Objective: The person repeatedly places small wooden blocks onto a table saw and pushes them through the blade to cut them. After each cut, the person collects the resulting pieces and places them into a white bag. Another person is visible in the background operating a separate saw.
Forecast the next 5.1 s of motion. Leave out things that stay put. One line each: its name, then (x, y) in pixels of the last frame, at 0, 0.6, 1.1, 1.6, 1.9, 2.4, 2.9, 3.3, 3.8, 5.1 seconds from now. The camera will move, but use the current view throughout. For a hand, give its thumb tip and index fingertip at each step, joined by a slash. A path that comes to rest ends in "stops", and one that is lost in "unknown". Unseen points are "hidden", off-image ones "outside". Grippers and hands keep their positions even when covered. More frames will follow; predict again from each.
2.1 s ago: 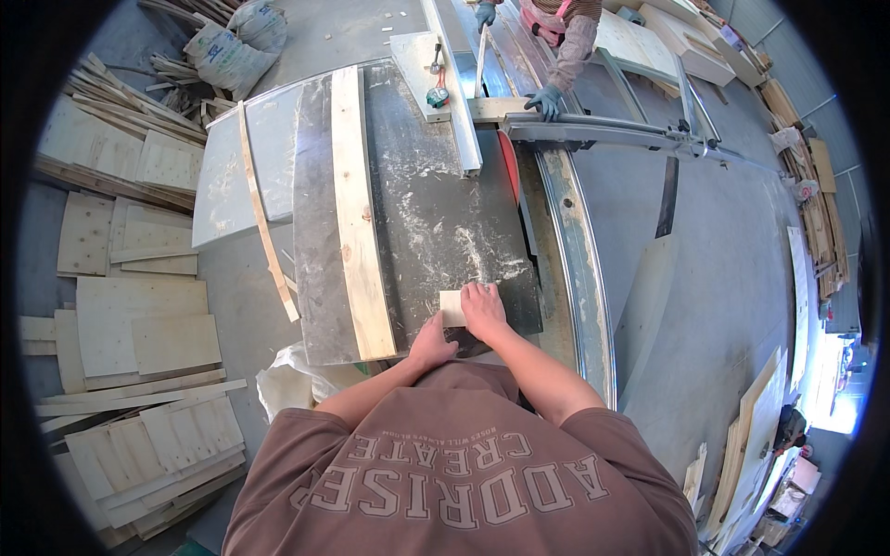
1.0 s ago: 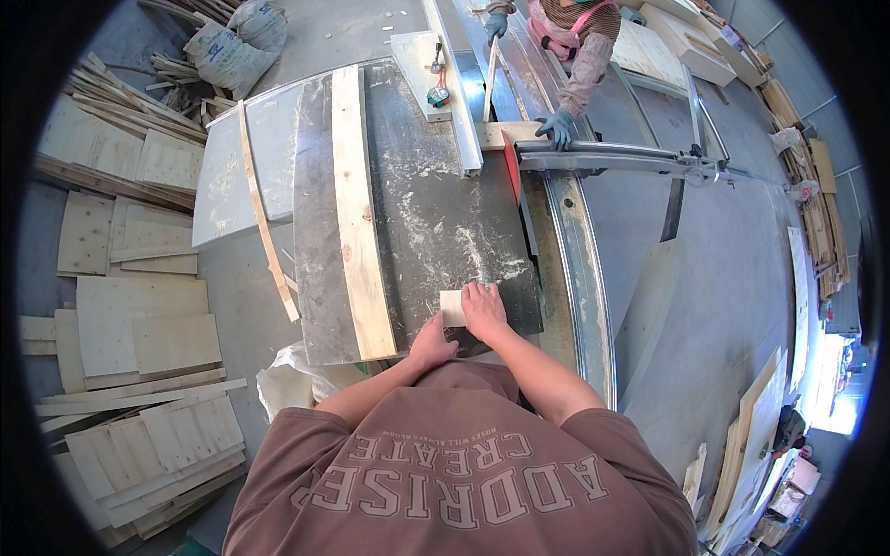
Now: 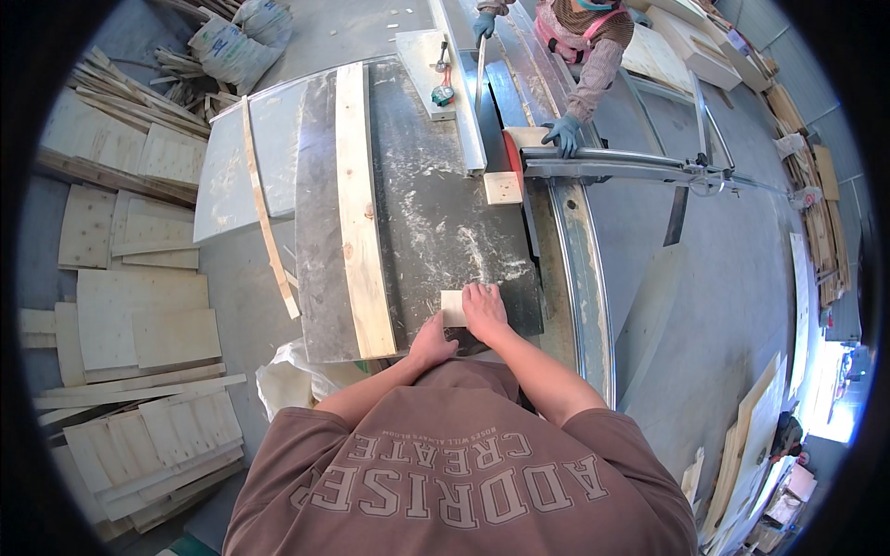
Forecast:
small square wooden block with knots: (502, 188) (502, 188) (502, 188) (502, 188) (502, 188) (502, 188) (502, 188) (502, 188) (502, 188) (509, 236)
right hand: (473, 314)/(468, 289) (473, 310)/(469, 293) (471, 315)/(467, 292) (470, 316)/(466, 290) (470, 316)/(466, 290) (471, 310)/(467, 290) (471, 313)/(466, 289) (471, 313)/(467, 288) (470, 314)/(467, 287) (496, 256)/(528, 246)

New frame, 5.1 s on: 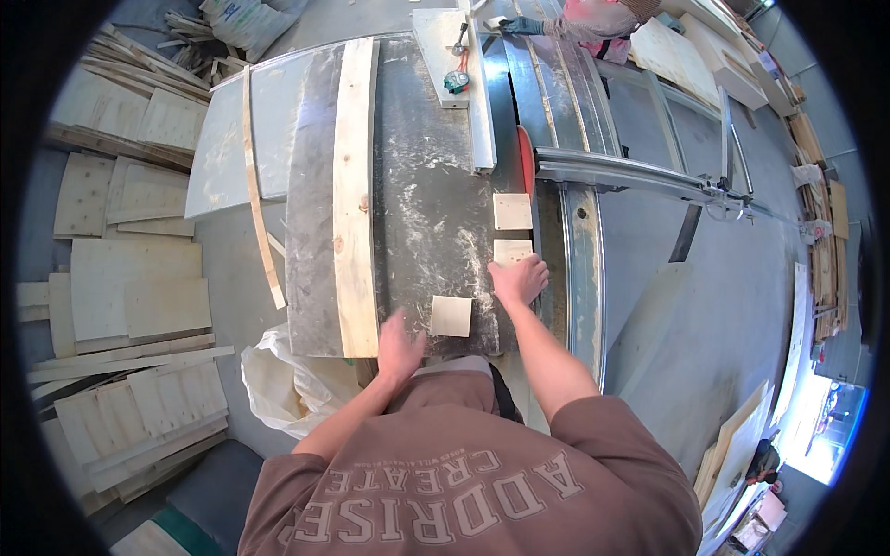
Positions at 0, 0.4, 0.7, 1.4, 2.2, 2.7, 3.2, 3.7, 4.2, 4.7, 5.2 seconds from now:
small square wooden block with knots: (512, 254) (499, 251) (499, 251) (499, 251) (499, 251) (493, 253) (448, 314) (449, 314) hidden hidden hidden
small square wooden block: (512, 211) (512, 211) (512, 211) (512, 211) (512, 211) (512, 211) (512, 211) (423, 237) (424, 320) (339, 393) (248, 381)
stack of long wooden planks: (353, 199) (352, 196) (346, 183) (494, 152) (590, 82) stops
left hand: (423, 336)/(395, 307) (377, 317)/(332, 300) (379, 310)/(333, 298) (442, 301)/(401, 241) (418, 328)/(400, 306) (432, 316)/(421, 301) (438, 318)/(422, 299) (431, 317)/(425, 305) (439, 309)/(438, 305) (441, 326)/(418, 308) (275, 357)/(267, 380)
right hand: (497, 264)/(532, 258) (447, 267)/(490, 248) (339, 258)/(344, 264) (469, 210)/(465, 207) (561, 184)/(557, 186) (476, 267)/(510, 252) (470, 280)/(467, 245) (479, 260)/(477, 225) (462, 303)/(487, 279) (443, 316)/(450, 298) (423, 325)/(444, 333)

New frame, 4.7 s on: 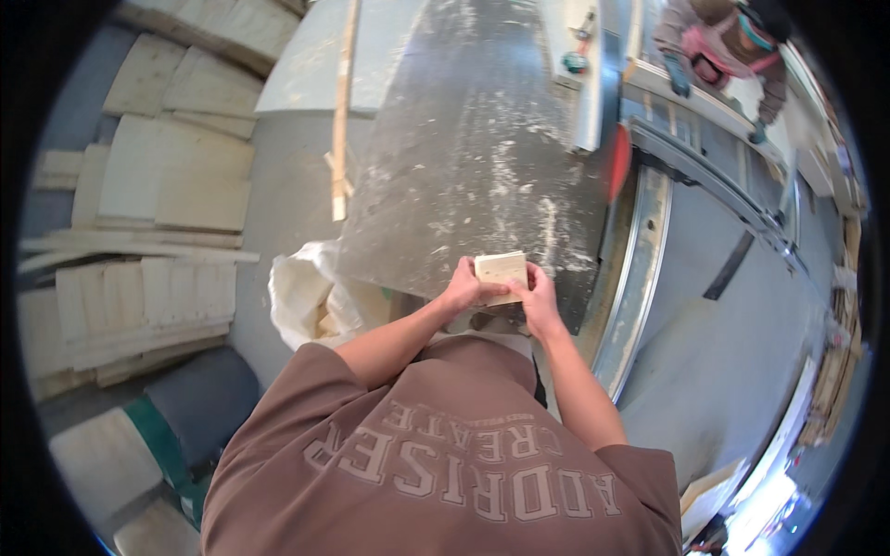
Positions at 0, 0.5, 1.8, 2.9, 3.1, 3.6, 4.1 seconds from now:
small square wooden block: (502, 275) (305, 282) hidden hidden hidden hidden hidden
left hand: (503, 288)/(482, 265) (312, 275)/(294, 298) (486, 259)/(477, 280) (502, 264)/(481, 284) stops
right hand: (509, 278)/(517, 264) (483, 283)/(504, 296) (499, 274)/(492, 285) (498, 263)/(490, 284) stops

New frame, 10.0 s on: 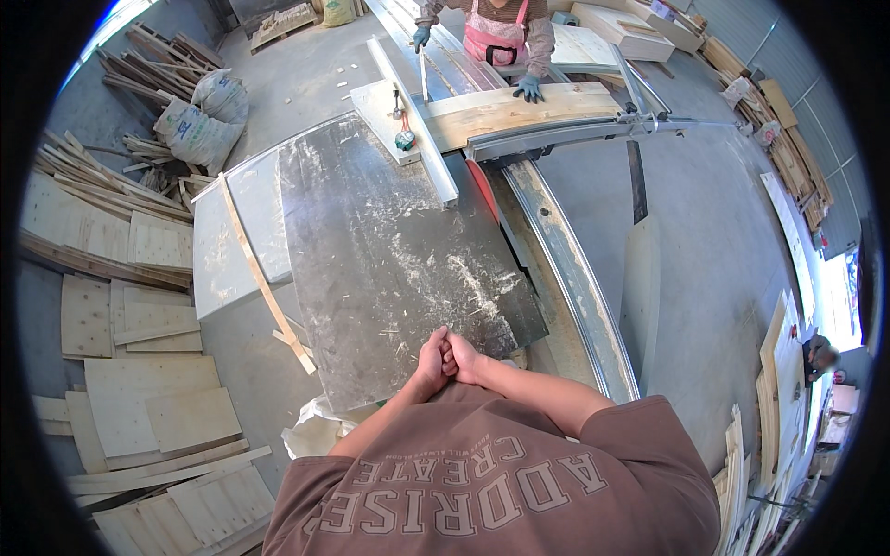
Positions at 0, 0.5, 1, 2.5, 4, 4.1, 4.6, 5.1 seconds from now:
small stack of square wooden blocks: hidden hidden hidden (470, 187) (512, 294) (507, 289) (496, 258) (478, 247)
left hand: (441, 325)/(438, 352) (442, 326)/(438, 351) (441, 326)/(442, 350) (428, 335)/(447, 343) (429, 344)/(438, 354) (425, 347)/(435, 357) (417, 358)/(427, 367) (432, 342)/(439, 349)
right hand: (441, 328)/(449, 348) (441, 329)/(449, 347) (444, 327)/(446, 347) (453, 317)/(431, 346) (501, 315)/(528, 290) (498, 309)/(526, 284) (488, 277)/(516, 251) (472, 270)/(496, 236)

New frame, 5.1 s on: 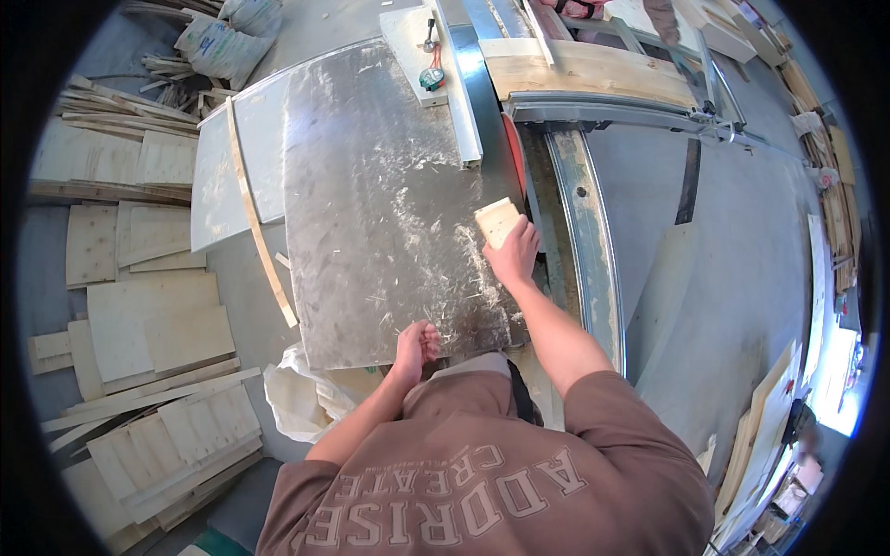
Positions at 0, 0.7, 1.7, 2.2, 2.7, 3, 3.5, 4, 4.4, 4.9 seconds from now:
small stack of square wooden blocks: (499, 225) (451, 300) (448, 301) (448, 304) (446, 307) (445, 305) (447, 309) stops
left hand: (425, 322)/(431, 331) (447, 316)/(427, 295) (453, 319)/(434, 297) (447, 320)/(431, 279) (443, 323)/(432, 281) (443, 325)/(431, 281) (444, 326)/(434, 291) stops
right hand: (489, 247)/(524, 215) (459, 313)/(473, 288) (453, 317)/(467, 289) (461, 308)/(462, 279) (457, 310)/(458, 302) (456, 311)/(458, 304) (461, 309)/(454, 292) stops

